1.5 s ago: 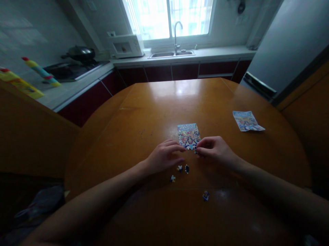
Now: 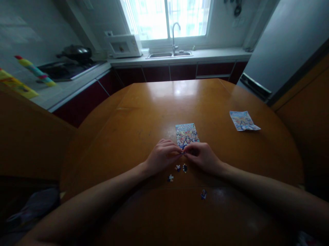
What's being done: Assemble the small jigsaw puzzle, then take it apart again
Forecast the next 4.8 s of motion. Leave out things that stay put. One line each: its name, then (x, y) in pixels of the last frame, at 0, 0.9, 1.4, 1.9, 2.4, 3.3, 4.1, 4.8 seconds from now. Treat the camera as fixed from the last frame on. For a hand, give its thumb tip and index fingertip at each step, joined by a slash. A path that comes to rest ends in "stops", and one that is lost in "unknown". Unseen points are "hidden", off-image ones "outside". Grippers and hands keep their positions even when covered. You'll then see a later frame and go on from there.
left hand: (182, 155)/(182, 154) (179, 154)/(179, 153) (180, 154)/(179, 153) (179, 153)/(180, 154) (178, 151)/(184, 149) (176, 173)/(180, 167) (175, 170)/(176, 172) (168, 180)/(174, 181)
right hand: (185, 154)/(183, 155) (188, 150)/(186, 151) (186, 156)/(182, 159) (186, 156)/(181, 157) (191, 152)/(184, 154) (190, 175)/(189, 174) (187, 168)/(189, 171) (188, 168)/(189, 171)

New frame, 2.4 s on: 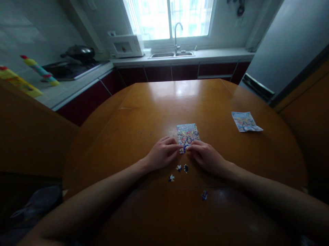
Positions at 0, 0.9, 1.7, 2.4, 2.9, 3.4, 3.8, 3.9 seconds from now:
blue and white jigsaw piece: (171, 178) (171, 178) (171, 178) (171, 177) (176, 170) (180, 162) (184, 156) (185, 151)
left hand: (179, 151)/(185, 149) (177, 173)/(181, 167) (176, 170)/(177, 172) (169, 180)/(174, 181) (171, 178)/(171, 179) (185, 165)/(180, 161) (183, 159)/(182, 157) (181, 154)/(181, 155)
right hand: (192, 153)/(185, 154) (190, 175)/(190, 174) (188, 168)/(189, 171) (188, 168)/(189, 171) (188, 167)/(188, 170) (187, 169)/(185, 172) (188, 160)/(186, 161) (189, 155)/(187, 158)

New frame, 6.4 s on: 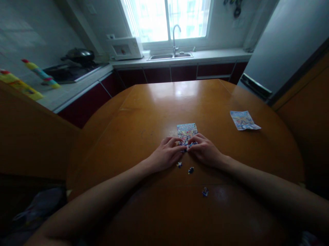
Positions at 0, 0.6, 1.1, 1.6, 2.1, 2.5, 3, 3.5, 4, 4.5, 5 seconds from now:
dark blue and white jigsaw piece: (191, 170) (191, 170) (191, 172) (188, 172) (185, 153) (185, 153) (186, 152) (190, 146) stops
left hand: (182, 154)/(188, 149) (182, 166)/(183, 165) (190, 173)/(194, 173) (188, 173)/(188, 172) (185, 155)/(181, 152) (186, 157)/(182, 155) (185, 155)/(184, 155) (179, 150)/(186, 148) (182, 154)/(188, 151) stops
right hand: (191, 150)/(189, 155) (201, 138)/(196, 140) (198, 141)/(194, 143) (199, 140)/(194, 144) (190, 155)/(186, 151) (188, 159)/(185, 161) (189, 156)/(186, 156) (194, 145)/(193, 147) (192, 149)/(191, 154) (193, 151)/(191, 154) (196, 150)/(190, 153)

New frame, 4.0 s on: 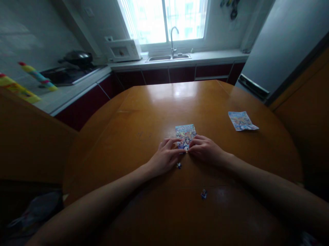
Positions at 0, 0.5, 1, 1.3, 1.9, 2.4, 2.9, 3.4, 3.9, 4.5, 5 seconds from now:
white and blue jigsaw piece: (179, 165) (179, 165) (179, 165) (179, 165) (179, 165) (179, 165) (179, 165) (178, 165) (178, 165) (181, 160) (184, 156)
left hand: (180, 156)/(187, 152) (181, 156)/(187, 152) (181, 156)/(188, 151) (181, 157)/(189, 152) (182, 159)/(189, 153) (182, 159)/(189, 152) (180, 160)/(181, 161) (179, 167)/(180, 166) (179, 166)/(176, 165) (184, 162)/(181, 161) (183, 162)/(184, 159)
right hand: (191, 151)/(190, 155) (192, 153)/(189, 156) (195, 152)/(189, 155) (194, 151)/(188, 155) (195, 152)/(191, 156) (195, 149)/(189, 153) (200, 144)/(197, 149) (203, 151)/(197, 157) (194, 159)/(189, 161) (186, 166)/(185, 168) (187, 162)/(186, 163)

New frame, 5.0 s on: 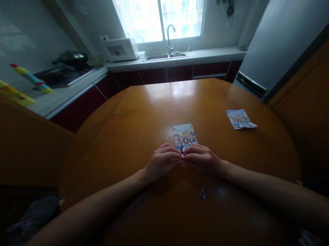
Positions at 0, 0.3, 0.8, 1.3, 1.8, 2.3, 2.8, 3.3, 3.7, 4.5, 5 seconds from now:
white and blue jigsaw piece: (182, 156) (182, 156) (191, 149) (191, 149) (192, 149) (191, 148) (192, 150) hidden hidden hidden hidden
blue and purple corner jigsaw piece: (203, 195) (203, 195) (203, 195) (203, 195) (203, 195) (203, 195) (203, 195) (200, 198) (199, 195) (188, 155) (185, 160)
left hand: (182, 162)/(183, 159) (183, 162)/(181, 160) (183, 163)/(190, 151) (184, 164)/(191, 151) (184, 164)/(190, 151) (183, 163)/(190, 151) (183, 162)/(190, 150) (181, 160)/(187, 150) (180, 159)/(187, 146) (184, 164)/(185, 154) (183, 162)/(183, 160)
right hand: (186, 162)/(184, 163) (185, 162)/(184, 164) (195, 149)/(195, 153) (196, 152)/(194, 155) (198, 139)/(200, 144) (192, 147)/(194, 141) (203, 182)/(205, 189) (203, 198)/(202, 198) (200, 191)/(198, 193) (190, 159)/(192, 158) (188, 162)/(189, 162)

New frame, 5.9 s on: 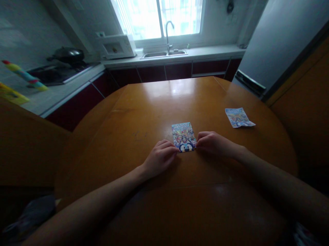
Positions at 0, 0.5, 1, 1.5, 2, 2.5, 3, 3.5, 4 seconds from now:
small colorful jigsaw puzzle: (184, 137) (184, 137) (184, 137) (184, 137) (184, 138) (183, 138) (202, 128) (228, 115) (229, 114)
creased puzzle reference picture: (239, 118) (239, 118) (239, 118) (239, 118) (239, 118) (239, 118) (242, 116) (256, 112) (260, 112)
left hand: (176, 153)/(180, 153) (176, 153)/(180, 153) (175, 152)/(180, 153) (175, 152)/(180, 153) (176, 156)/(172, 134) (175, 153)/(174, 134) (194, 140)/(193, 126) (224, 125)/(220, 114) (207, 125)/(206, 116)
right hand: (197, 148)/(197, 151) (197, 150)/(196, 154) (200, 148)/(196, 153) (201, 147)/(197, 151) (191, 154)/(188, 131) (186, 151)/(185, 133) (218, 125)/(221, 118) (242, 115)/(244, 111) (232, 118)/(231, 109)

